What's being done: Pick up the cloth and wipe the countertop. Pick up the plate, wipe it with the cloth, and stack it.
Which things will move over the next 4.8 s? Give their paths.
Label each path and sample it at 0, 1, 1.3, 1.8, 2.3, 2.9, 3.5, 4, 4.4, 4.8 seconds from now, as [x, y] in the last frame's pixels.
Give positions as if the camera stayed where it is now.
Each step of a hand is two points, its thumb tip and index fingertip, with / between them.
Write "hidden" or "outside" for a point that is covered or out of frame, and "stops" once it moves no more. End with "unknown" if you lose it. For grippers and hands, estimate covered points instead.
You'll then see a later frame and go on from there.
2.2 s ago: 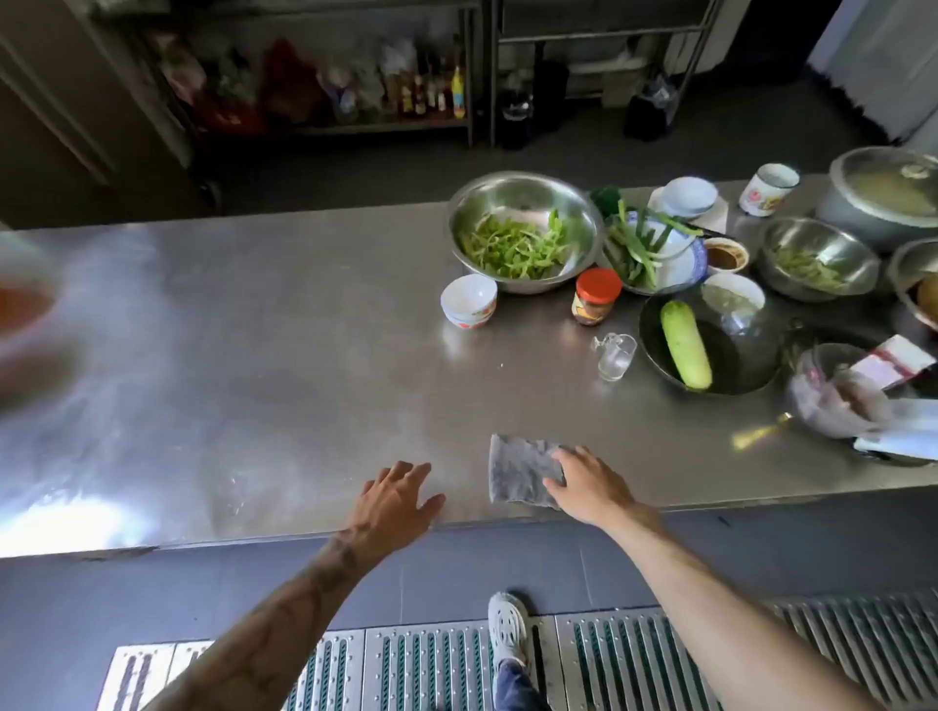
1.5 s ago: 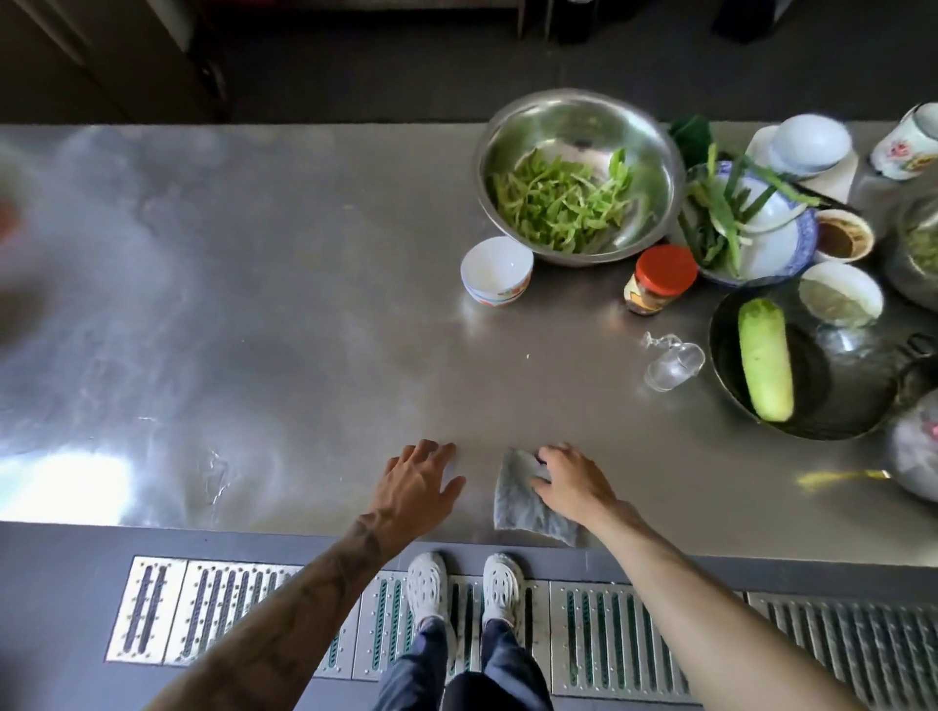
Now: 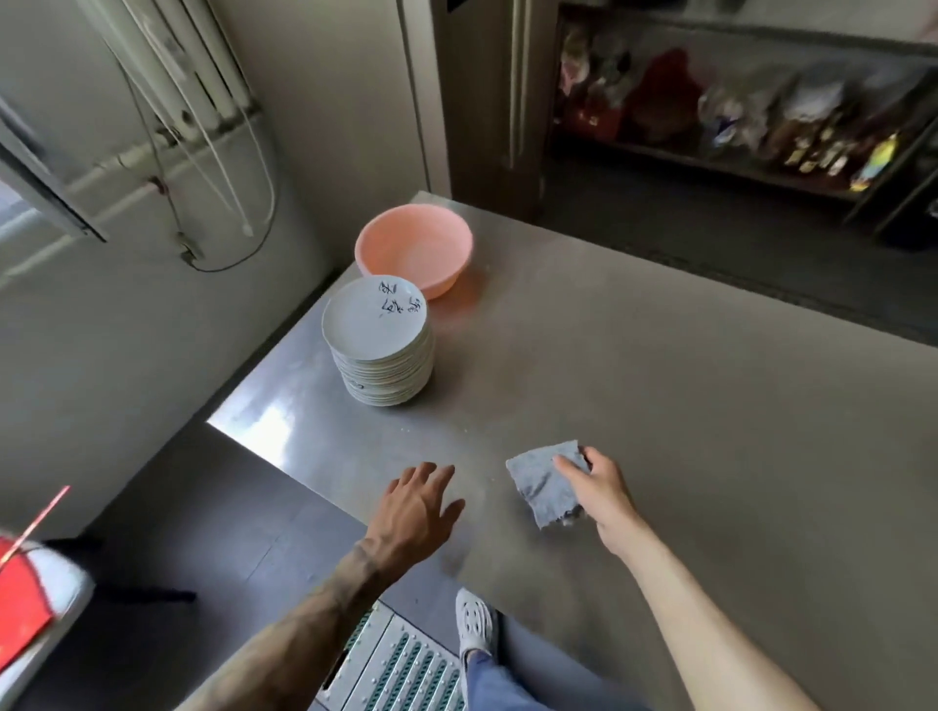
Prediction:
grey cloth: [550, 482] [442, 412] [441, 404] [467, 432] [519, 416] [493, 464] [478, 449] [486, 440] [497, 446] [495, 458]
white plate with calligraphy: [374, 317] [374, 317] [378, 320] [378, 322] [428, 362] [468, 467] [467, 466] [473, 456] [480, 448] [485, 449]
left hand: [462, 498]/[450, 464] [347, 331]/[343, 325] [341, 315]/[332, 295] [339, 318]/[330, 305] [381, 346]/[377, 328] [431, 444]/[434, 425] [441, 482]/[445, 420] [447, 471]/[446, 409] [448, 479]/[442, 416] [447, 472]/[438, 437]
right hand: [555, 459]/[559, 465] [454, 396]/[456, 403] [455, 388]/[456, 395] [480, 417]/[482, 422] [532, 398]/[534, 401] [505, 454]/[506, 457] [468, 463]/[484, 439] [481, 449]/[499, 431] [492, 461]/[508, 441] [488, 472]/[505, 454]

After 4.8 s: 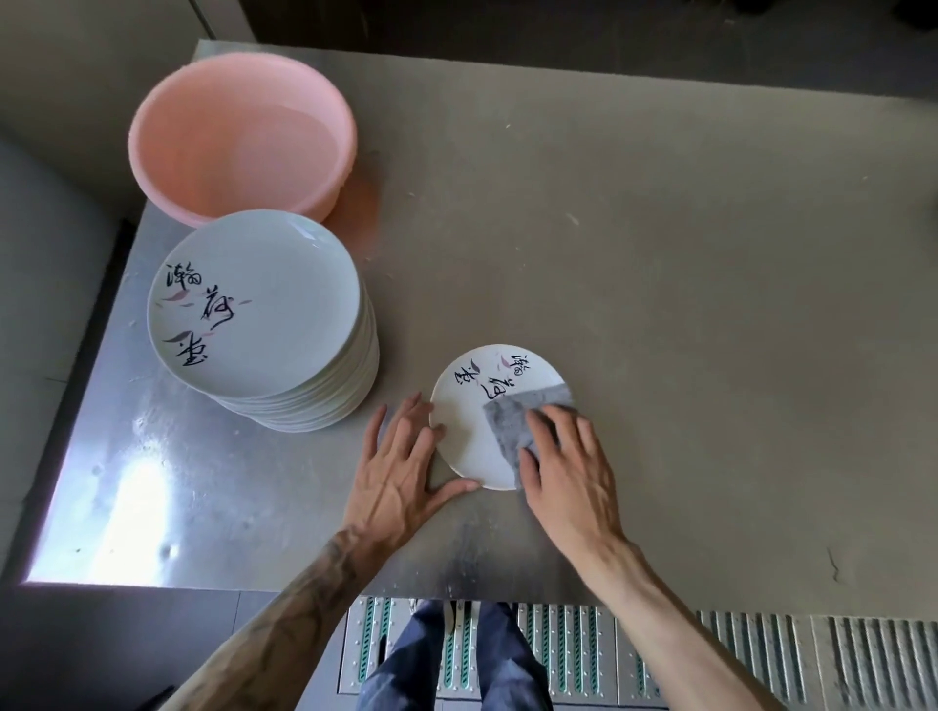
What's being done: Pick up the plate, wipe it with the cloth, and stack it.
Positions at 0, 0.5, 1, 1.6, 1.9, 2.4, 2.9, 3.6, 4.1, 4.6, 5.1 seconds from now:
grey cloth: [528, 427] [517, 436] [526, 430] [526, 417] [514, 433] [502, 439] [516, 429] [514, 422] [490, 440] [591, 423] [518, 387]
white plate with calligraphy: [501, 416] [497, 427] [498, 426] [499, 422] [502, 427] [491, 424] [494, 422] [497, 421] [487, 418] [490, 396] [482, 453]
left hand: [474, 477]/[434, 430] [462, 476]/[445, 430] [464, 481]/[444, 437] [467, 484]/[447, 442] [467, 477]/[445, 410] [469, 484]/[437, 433] [462, 468]/[443, 420] [460, 478]/[446, 433] [465, 480]/[444, 436] [456, 443]/[464, 423] [438, 423]/[444, 417]
right hand: [529, 450]/[538, 415] [519, 463]/[528, 426] [524, 454]/[537, 420] [522, 448]/[536, 411] [507, 468]/[517, 428] [496, 467]/[509, 427] [507, 458]/[524, 422] [506, 457]/[519, 419] [490, 476]/[491, 448] [606, 437]/[606, 409] [537, 403]/[529, 379]

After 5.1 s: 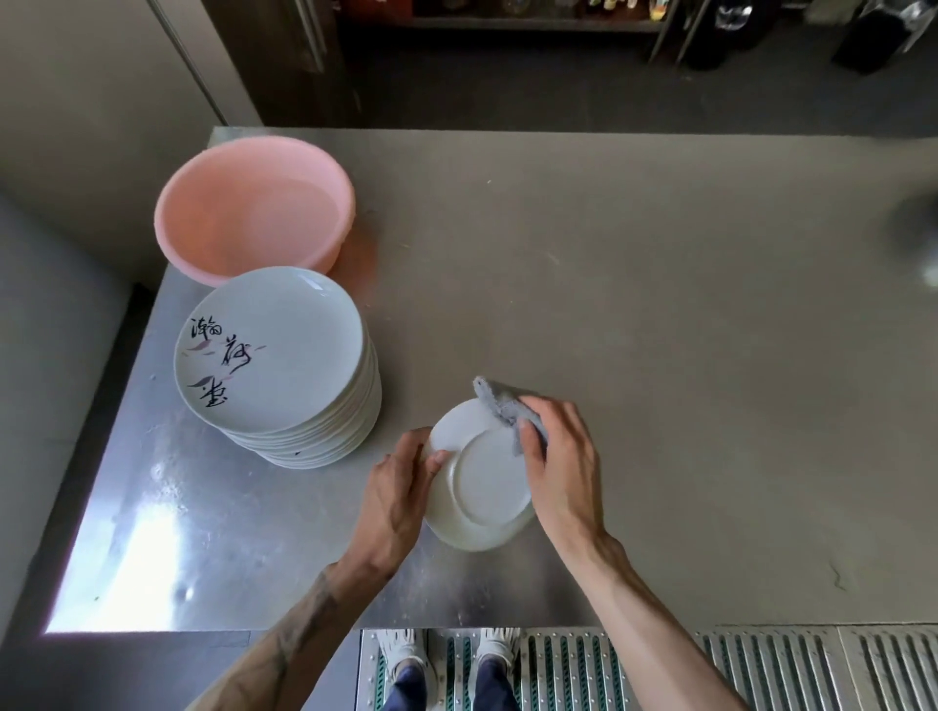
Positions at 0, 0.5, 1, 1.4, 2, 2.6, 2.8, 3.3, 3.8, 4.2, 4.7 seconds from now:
grey cloth: [511, 412] [529, 438] [521, 458] [526, 459] [534, 475] [540, 455] [537, 479] [544, 468] [541, 479] [539, 486] [542, 492]
left hand: [439, 449]/[444, 444] [471, 515]/[446, 438] [473, 517]/[438, 430] [484, 515]/[442, 429] [496, 515]/[445, 425] [489, 500]/[450, 429] [482, 495]/[449, 436] [482, 512]/[445, 438] [488, 514]/[451, 440] [481, 498]/[458, 439] [478, 516]/[447, 447]
right hand: [529, 425]/[521, 403] [531, 464]/[530, 440] [522, 482]/[525, 447] [527, 483]/[533, 449] [528, 505]/[537, 472] [547, 483]/[548, 453] [535, 508]/[540, 473] [551, 498]/[554, 467] [537, 515]/[545, 480] [536, 522]/[542, 486] [536, 523]/[546, 487]

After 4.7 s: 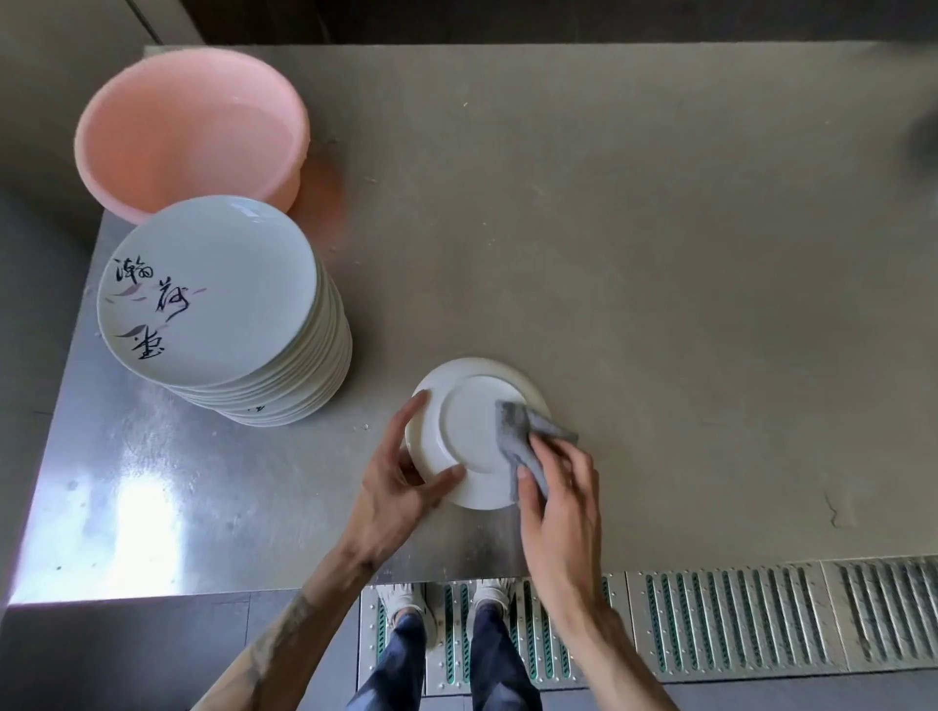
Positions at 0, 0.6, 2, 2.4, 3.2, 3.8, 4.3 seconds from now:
grey cloth: [528, 441] [514, 445] [518, 441] [521, 442] [523, 438] [522, 448] [578, 426]
white plate with calligraphy: [478, 432] [479, 424] [485, 421] [493, 416] [498, 418] [489, 424] [511, 340]
left hand: [459, 468]/[424, 397] [463, 468]/[427, 391] [464, 458]/[435, 389] [466, 453]/[437, 422] [467, 453]/[444, 448] [481, 464]/[448, 393] [500, 381]/[454, 298]
right hand: [522, 473]/[532, 435] [505, 482]/[515, 441] [512, 479]/[519, 437] [508, 484]/[515, 441] [520, 475]/[525, 432] [520, 483]/[522, 442] [598, 447]/[590, 414]

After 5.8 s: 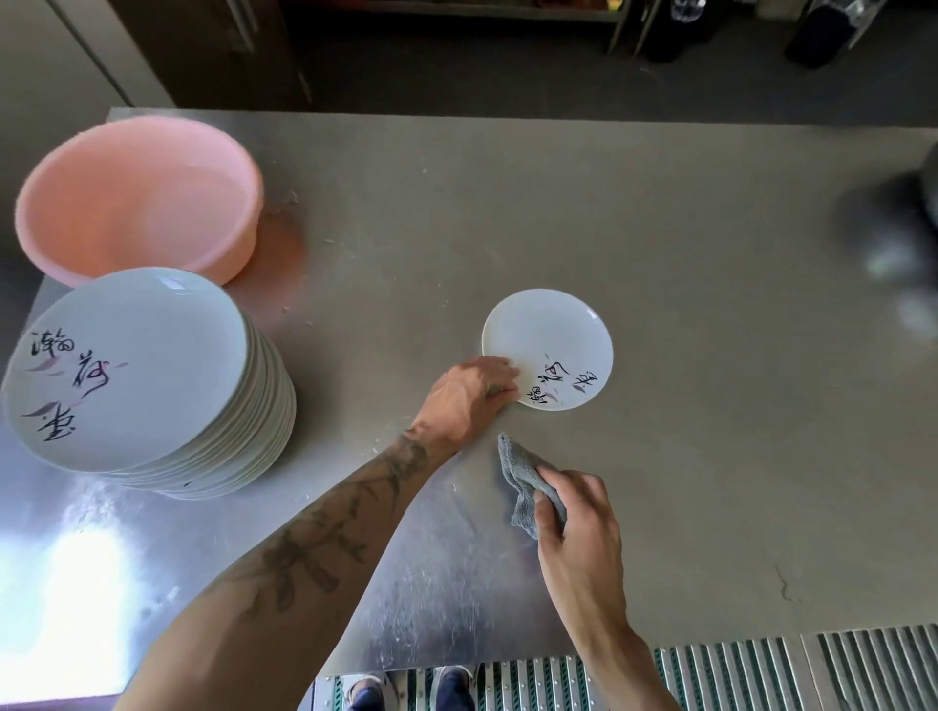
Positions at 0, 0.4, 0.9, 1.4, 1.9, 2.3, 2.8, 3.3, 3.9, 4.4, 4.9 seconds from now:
grey cloth: [526, 484] [510, 479] [469, 494] [487, 499] [484, 501] [529, 469] [461, 489] [416, 473] [459, 483] [435, 520] [430, 510]
white plate with calligraphy: [126, 369] [126, 369] [127, 368] [133, 369] [115, 379] [328, 456] [440, 514] [445, 508] [439, 497] [431, 484] [409, 482]
left hand: [509, 390]/[510, 388] [355, 406]/[367, 418] [42, 407]/[11, 452] [79, 407]/[0, 421] [46, 426]/outside [244, 472]/[223, 426] [397, 521]/[388, 482] [419, 567]/[383, 474] [415, 577]/[371, 478] [397, 557]/[373, 512] [390, 553]/[360, 530]
right hand: [543, 501]/[532, 465] [529, 497]/[521, 464] [490, 509]/[478, 481] [514, 514]/[499, 488] [511, 516]/[491, 486] [552, 485]/[534, 447] [483, 505]/[474, 478] [407, 509]/[407, 476] [462, 507]/[465, 468] [431, 553]/[435, 517] [440, 541]/[442, 515]

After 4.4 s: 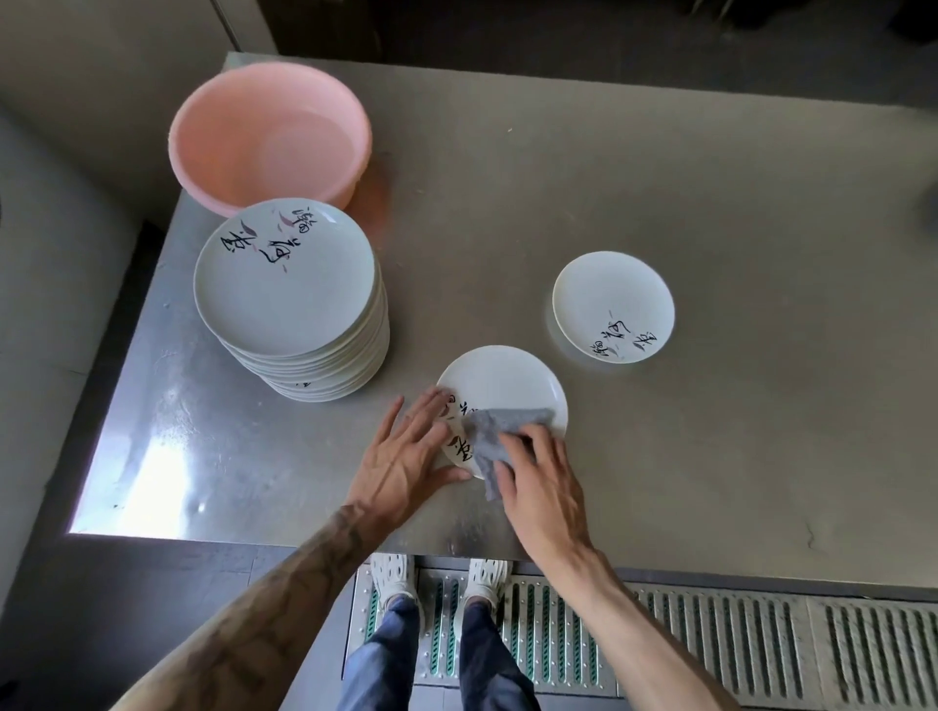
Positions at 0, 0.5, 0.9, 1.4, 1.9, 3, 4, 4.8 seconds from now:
white plate with calligraphy: [501, 413] [483, 409] [478, 409] [490, 404] stops
right hand: [502, 467]/[506, 440] [509, 459]/[511, 438] [501, 460]/[501, 435] [517, 449]/[523, 423] [516, 455]/[521, 429] [520, 457]/[524, 429] [498, 469]/[507, 441] [501, 464]/[505, 438]

